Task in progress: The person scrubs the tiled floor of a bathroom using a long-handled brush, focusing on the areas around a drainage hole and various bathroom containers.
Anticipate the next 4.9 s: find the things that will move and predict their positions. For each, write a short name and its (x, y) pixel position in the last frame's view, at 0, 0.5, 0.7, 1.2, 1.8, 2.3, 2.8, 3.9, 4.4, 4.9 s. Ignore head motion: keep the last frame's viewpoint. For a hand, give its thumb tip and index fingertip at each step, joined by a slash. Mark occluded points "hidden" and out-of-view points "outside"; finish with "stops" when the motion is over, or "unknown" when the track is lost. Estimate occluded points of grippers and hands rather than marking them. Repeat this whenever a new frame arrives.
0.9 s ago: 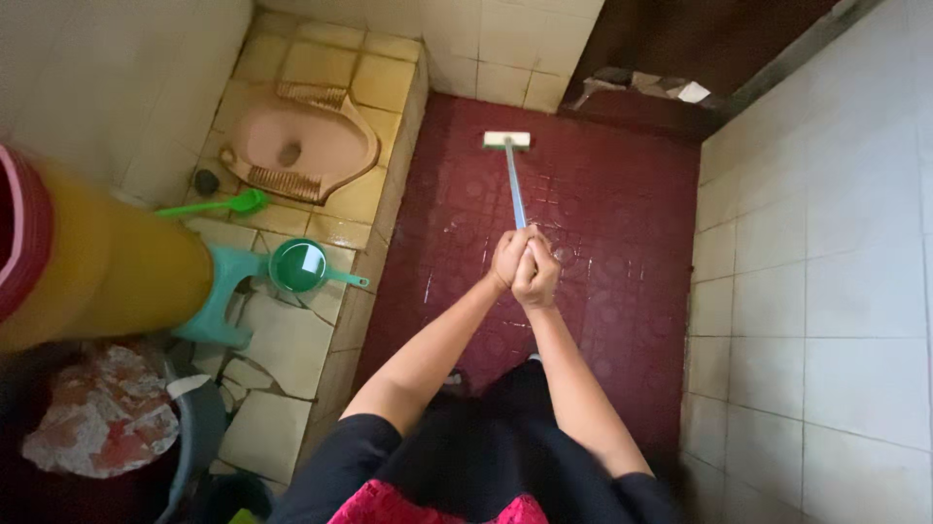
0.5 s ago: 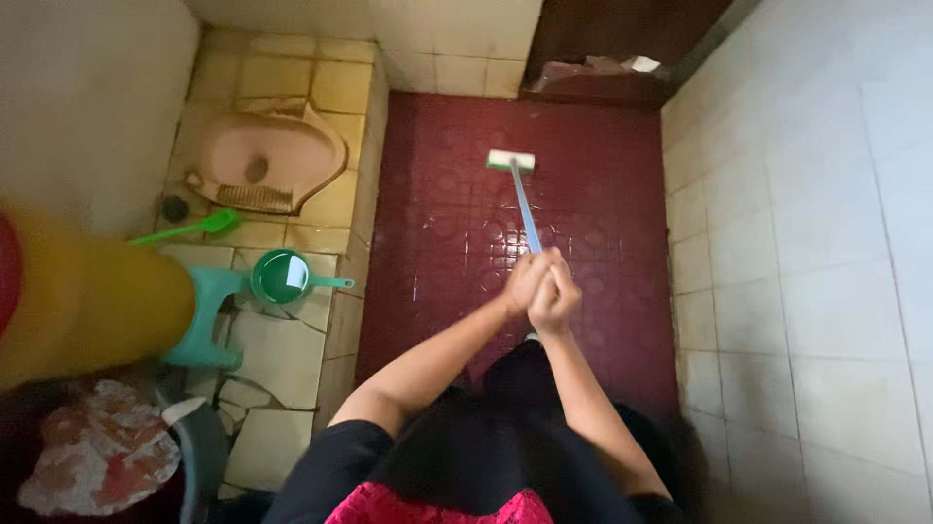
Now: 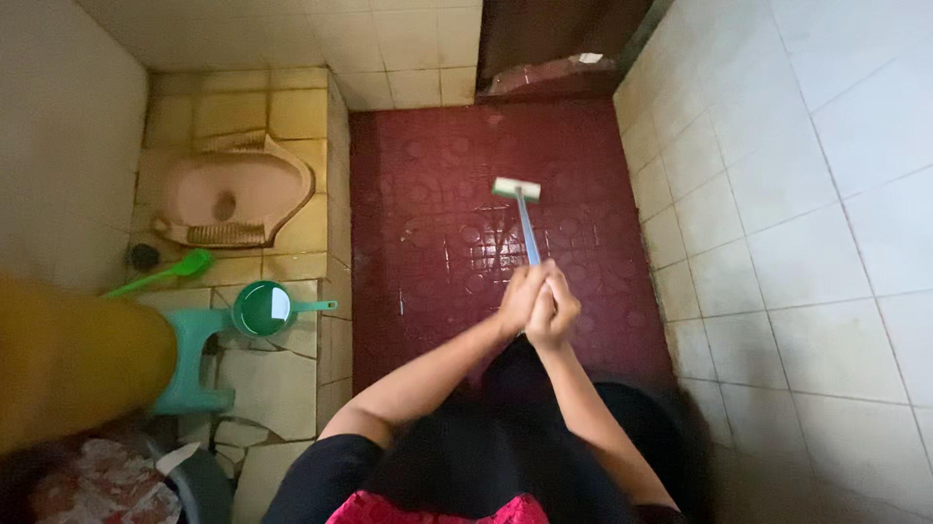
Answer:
long-handled floor brush with blue handle: (526, 226) (546, 242) (554, 214) (596, 218) (647, 200) (647, 172) (636, 140) (593, 175) (567, 180) (560, 186)
left hand: (546, 262)/(552, 286) (567, 279)/(572, 298) (568, 256)/(574, 277) (620, 259)/(621, 283) (672, 242)/(675, 262) (661, 209)/(670, 226) (665, 181)/(663, 206) (629, 202)/(626, 234) (600, 220)/(601, 252) (581, 235)/(588, 259)
right hand: (546, 282)/(540, 271) (571, 300)/(563, 283) (570, 275)/(566, 257) (624, 279)/(614, 266) (678, 262)/(664, 254) (684, 222)/(670, 213) (674, 201)/(660, 190) (636, 228)/(619, 229) (606, 246)/(594, 236) (584, 256)/(576, 246)

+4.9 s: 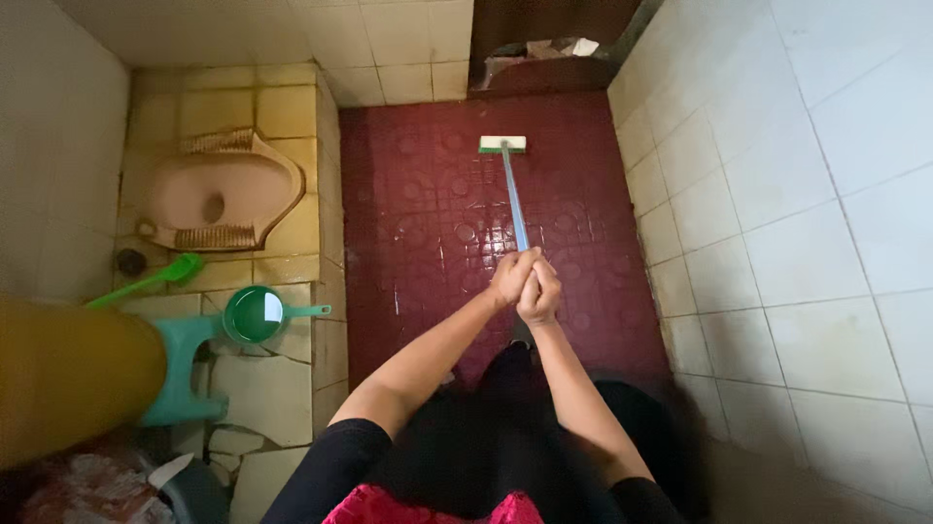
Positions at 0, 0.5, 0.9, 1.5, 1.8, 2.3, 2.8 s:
long-handled floor brush with blue handle: (515, 199) (540, 271) (540, 256) (567, 273) (578, 327) (582, 315) (584, 312)
left hand: (537, 249)/(546, 274) (577, 309)/(579, 332) (555, 308)/(565, 323) (578, 333)/(581, 341) (599, 364)/(596, 390) (590, 366)/(592, 386) (599, 369)/(602, 369)
right hand: (537, 272)/(530, 261) (577, 334)/(566, 323) (553, 333)/(547, 325) (578, 349)/(574, 332) (601, 385)/(589, 380) (595, 391)/(588, 373) (602, 386)/(593, 373)

